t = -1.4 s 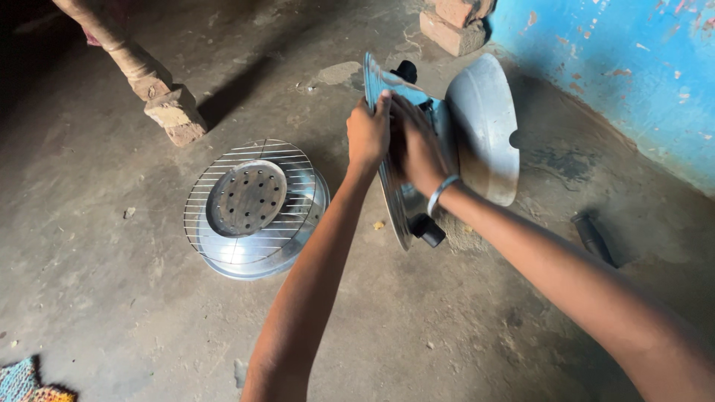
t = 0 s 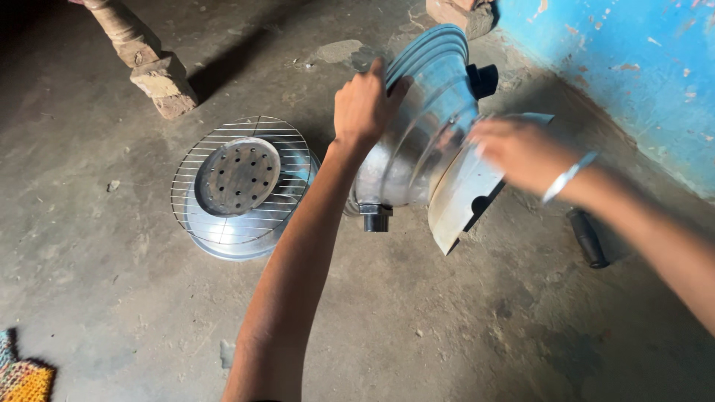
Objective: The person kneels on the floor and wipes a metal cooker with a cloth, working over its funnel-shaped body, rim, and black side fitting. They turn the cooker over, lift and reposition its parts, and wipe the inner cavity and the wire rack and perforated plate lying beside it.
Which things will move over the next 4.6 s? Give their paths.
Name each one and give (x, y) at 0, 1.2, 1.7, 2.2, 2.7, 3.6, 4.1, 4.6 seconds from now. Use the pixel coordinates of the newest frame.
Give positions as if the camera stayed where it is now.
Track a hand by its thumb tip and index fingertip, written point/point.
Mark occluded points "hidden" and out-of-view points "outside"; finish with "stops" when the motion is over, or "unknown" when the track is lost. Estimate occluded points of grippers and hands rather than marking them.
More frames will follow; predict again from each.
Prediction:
funnel-shaped aluminium cooker body: (436, 145) (425, 160) (423, 159) (415, 154) (390, 148) (432, 152) (423, 149) (417, 151)
black and white patterned cloth: hidden (398, 76) (405, 78) (461, 55) (437, 48) (462, 46) (463, 42) (446, 79)
left hand: (409, 80)/(381, 77) (414, 96)/(385, 81) (417, 97)/(384, 80) (385, 91)/(347, 82) (376, 70)/(345, 57) (349, 105)/(343, 114) (396, 61)/(374, 61) (386, 60)/(364, 60)
right hand: (474, 153)/(468, 141) (397, 74)/(392, 65) (411, 70)/(407, 62) (457, 56)/(452, 39) (438, 50)/(435, 38) (462, 51)/(461, 40) (467, 48)/(467, 33) (458, 84)/(453, 74)

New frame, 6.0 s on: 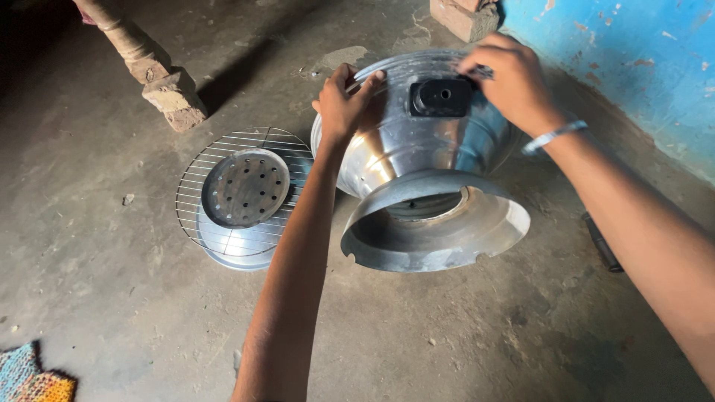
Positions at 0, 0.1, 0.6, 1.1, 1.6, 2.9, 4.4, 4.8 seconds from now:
black and white patterned cloth: (478, 71) (466, 64) (458, 117) (453, 130) (471, 122) (481, 67) (507, 104) (433, 87)
left hand: (378, 74)/(357, 82) (379, 73)/(357, 82) (365, 73)/(343, 86) (371, 72)/(349, 80) (363, 76)/(343, 86) (370, 78)/(350, 91) (382, 56)/(379, 58) (379, 55)/(376, 57)
right hand: (475, 77)/(468, 69) (462, 72)/(456, 62) (468, 114)/(465, 105) (461, 131)/(458, 127) (477, 124)/(476, 117) (480, 78)/(482, 68) (512, 101)/(508, 88) (432, 108)/(425, 99)

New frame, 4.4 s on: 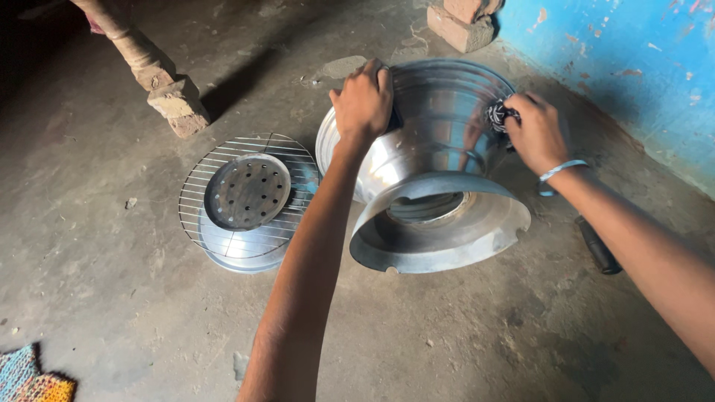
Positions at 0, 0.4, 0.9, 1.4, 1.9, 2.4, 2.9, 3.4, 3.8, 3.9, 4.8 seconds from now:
black and white patterned cloth: (502, 115) (432, 98) (432, 100) (473, 104) (461, 104) (413, 96) (445, 96) (482, 108) (408, 109) (416, 142) (392, 158)
left hand: (382, 69)/(380, 71) (380, 68)/(377, 70) (396, 73)/(389, 78) (388, 77)/(375, 77) (370, 79)/(365, 78) (377, 76)/(373, 79) (377, 75)/(372, 78) (367, 77)/(365, 79) (381, 72)/(376, 74) (359, 74)/(357, 77) (376, 81)/(375, 83)
right hand: (506, 112)/(502, 99) (430, 117)/(424, 109) (437, 111)/(432, 101) (479, 102)/(478, 95) (465, 102)/(463, 91) (420, 101)/(421, 91) (450, 97)/(447, 89) (488, 105)/(488, 91) (411, 128)/(408, 125) (422, 152)/(416, 149) (418, 167)/(396, 169)

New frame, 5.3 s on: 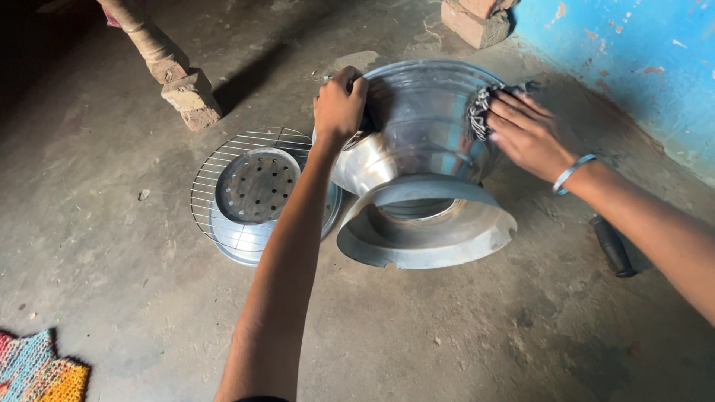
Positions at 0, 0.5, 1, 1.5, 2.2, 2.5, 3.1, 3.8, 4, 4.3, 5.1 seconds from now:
funnel-shaped aluminium cooker body: (419, 163) (431, 162) (435, 169) (439, 166) (443, 166) (442, 163) (437, 162) (450, 160) (448, 160) (449, 160) (438, 167)
black and white patterned cloth: (486, 111) (457, 87) (427, 76) (492, 75) (474, 58) (468, 54) (431, 59) (455, 64) (460, 64) (457, 64) (479, 67)
left hand: (361, 79)/(362, 79) (388, 73)/(386, 77) (409, 73)/(405, 75) (425, 73)/(416, 72) (436, 68)/(424, 68) (425, 63)/(414, 65) (409, 68)/(402, 71) (425, 124)/(411, 84) (422, 129)/(417, 85) (429, 126)/(408, 83) (416, 62)/(399, 87)
right hand: (485, 137)/(481, 119) (448, 119)/(448, 98) (435, 89)/(425, 69) (490, 80)/(486, 55) (478, 69)/(488, 62) (471, 64)/(478, 59) (431, 65)/(436, 65) (451, 69)/(450, 50) (455, 65)/(453, 48) (455, 69)/(452, 53) (480, 73)/(476, 54)

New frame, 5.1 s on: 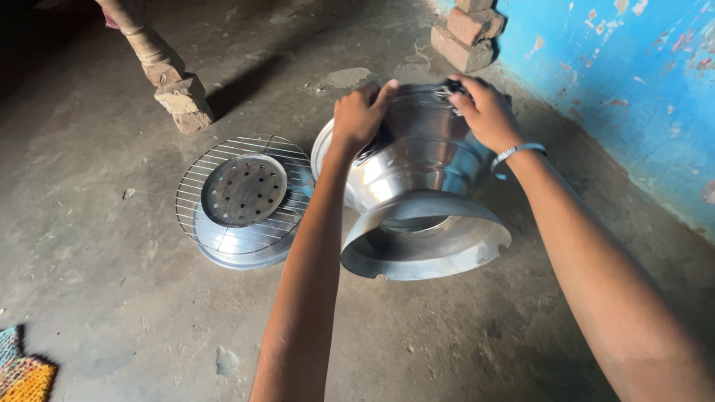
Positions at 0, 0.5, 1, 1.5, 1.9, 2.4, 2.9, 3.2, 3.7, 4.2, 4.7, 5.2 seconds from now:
black and white patterned cloth: (454, 92) (419, 89) (416, 103) (466, 118) (400, 105) (472, 117) (404, 96) (458, 108) (397, 100) (448, 108) (394, 109) (453, 112)
left hand: (395, 83)/(380, 105) (397, 84)/(385, 94) (381, 87)/(371, 96) (370, 96)/(357, 113) (388, 95)/(376, 103) (374, 92)/(361, 111) (387, 95)/(375, 103) (388, 91)/(373, 104) (384, 91)/(374, 98) (381, 86)/(364, 106) (376, 88)/(361, 105) (375, 91)/(363, 105)
right hand: (454, 97)/(452, 80) (431, 86)/(422, 77) (412, 115)/(421, 108) (462, 117)/(471, 105) (398, 119)/(401, 109) (467, 112)/(475, 110) (398, 106)/(411, 93) (449, 106)/(468, 103) (396, 116)/(398, 102) (443, 114)/(454, 105) (393, 121)/(398, 114) (446, 115)/(453, 108)

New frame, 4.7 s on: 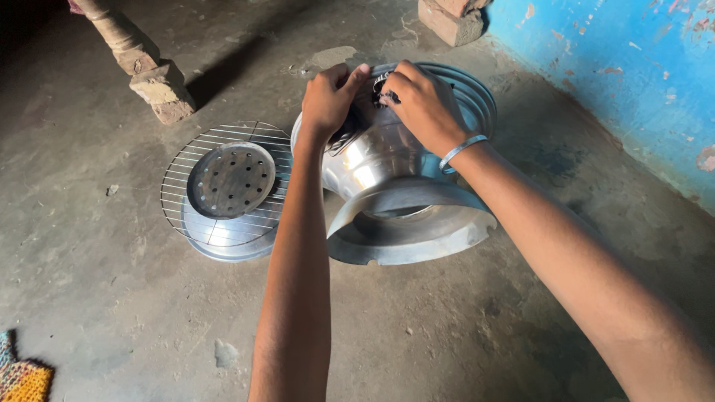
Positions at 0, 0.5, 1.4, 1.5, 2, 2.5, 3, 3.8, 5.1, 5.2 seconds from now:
funnel-shaped aluminium cooker body: (399, 164) (403, 164) (403, 166) (404, 165) (405, 160) (402, 161) (402, 165) (402, 172) (428, 178) (432, 175)
black and white patterned cloth: (385, 90) (448, 91) (403, 102) (399, 103) (422, 94) (464, 110) (401, 104) (391, 82) (407, 77) (415, 71)
left hand: (366, 68)/(351, 87) (364, 71)/(353, 87) (373, 72)/(358, 83) (379, 71)/(360, 87) (372, 69)/(357, 86) (354, 73)/(340, 95) (365, 74)/(349, 92) (370, 81)/(351, 100) (378, 85)/(375, 84) (408, 78)/(398, 70)
right hand: (385, 103)/(390, 95) (440, 94)/(447, 87) (401, 108)/(403, 98) (396, 112)/(398, 99) (416, 102)/(419, 92) (459, 99)/(459, 90) (400, 113)/(402, 105) (390, 87)/(393, 71) (408, 82)/(410, 70) (417, 73)/(415, 63)

